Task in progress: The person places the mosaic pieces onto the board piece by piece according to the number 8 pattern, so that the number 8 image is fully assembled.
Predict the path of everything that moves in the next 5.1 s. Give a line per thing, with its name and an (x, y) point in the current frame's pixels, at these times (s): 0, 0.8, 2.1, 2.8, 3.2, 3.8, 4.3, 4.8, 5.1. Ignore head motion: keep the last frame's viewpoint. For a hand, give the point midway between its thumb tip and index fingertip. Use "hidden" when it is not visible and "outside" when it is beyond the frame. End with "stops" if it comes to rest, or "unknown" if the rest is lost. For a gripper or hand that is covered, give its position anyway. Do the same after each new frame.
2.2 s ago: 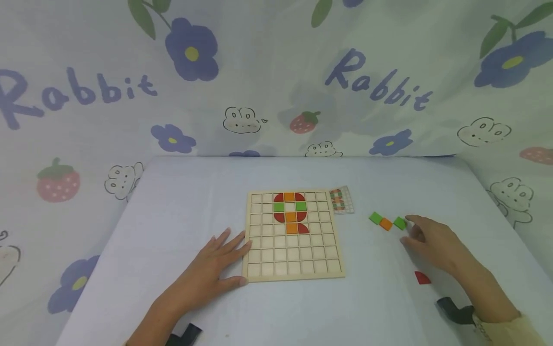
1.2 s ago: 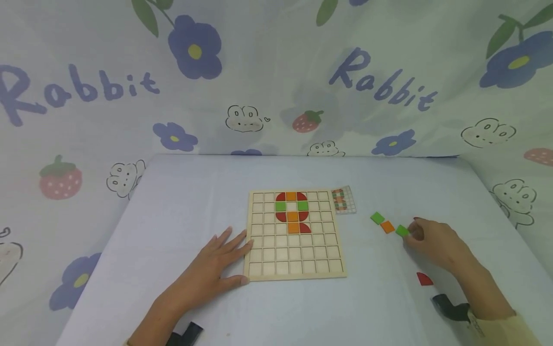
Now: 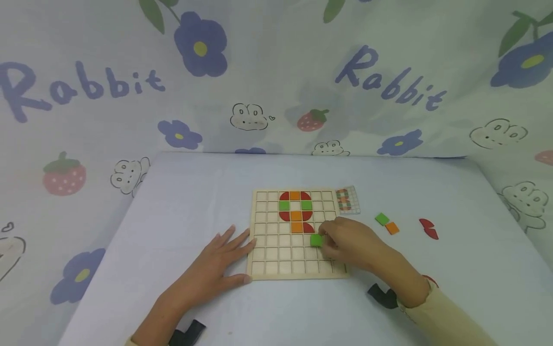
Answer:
red quarter-circle mosaic tile: (431, 281) (431, 281) (430, 281) (419, 278) (420, 281) (399, 274) (351, 261) (319, 253) (311, 252)
right hand: (317, 243) (308, 242) (420, 283) (410, 284) (412, 285) (393, 278) (347, 266) (317, 257) (309, 256)

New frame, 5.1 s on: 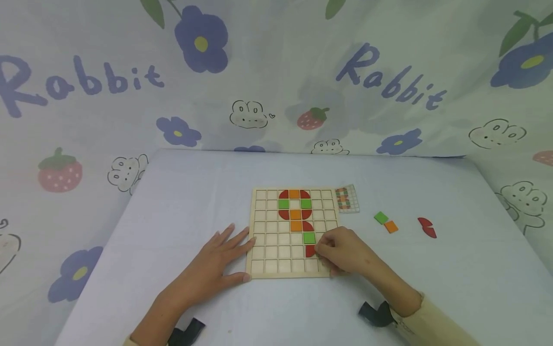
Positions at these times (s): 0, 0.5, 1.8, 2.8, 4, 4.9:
orange square mosaic tile: (391, 227) (391, 227) (392, 226) (388, 235) (303, 248) (297, 250)
right hand: (308, 255) (307, 257) (387, 231) (387, 242) (300, 254) (295, 255)

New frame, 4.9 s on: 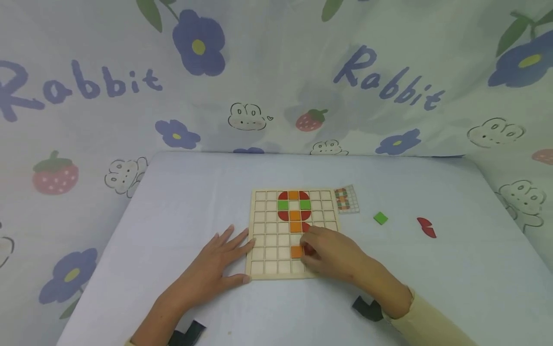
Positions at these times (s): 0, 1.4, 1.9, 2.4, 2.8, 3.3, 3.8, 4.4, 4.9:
red quarter-circle mosaic tile: hidden (428, 231) (433, 233) (434, 235) (435, 237) (382, 236) (348, 238) (347, 237) (342, 236)
right hand: (295, 257) (426, 233) (428, 237) unknown

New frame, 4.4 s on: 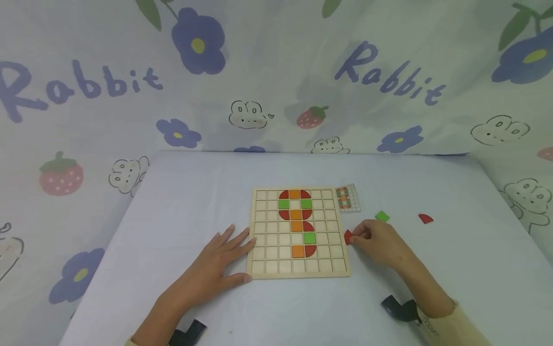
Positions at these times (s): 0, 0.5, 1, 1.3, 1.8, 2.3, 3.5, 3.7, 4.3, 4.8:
red quarter-circle mosaic tile: (348, 236) (343, 235) (300, 244) (286, 249) stops
green square mosaic tile: (382, 216) (382, 216) (382, 216) (382, 216) (382, 216) (382, 216) (382, 217) (383, 216) (379, 219) (341, 223)
right hand: (344, 241) (340, 238) (300, 245) (284, 248) (275, 252) (277, 257) (370, 221) (379, 220) (377, 226) (339, 229)

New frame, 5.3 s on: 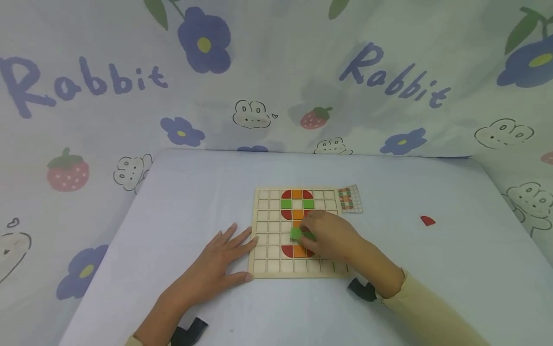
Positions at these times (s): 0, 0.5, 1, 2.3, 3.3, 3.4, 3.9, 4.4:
red quarter-circle mosaic tile: (428, 220) (428, 220) (428, 220) (427, 219) (416, 218) (406, 216) (347, 207) (302, 214)
right hand: (293, 239) (285, 242) (284, 240) (423, 216) (412, 216) (402, 214) (342, 205) (298, 211)

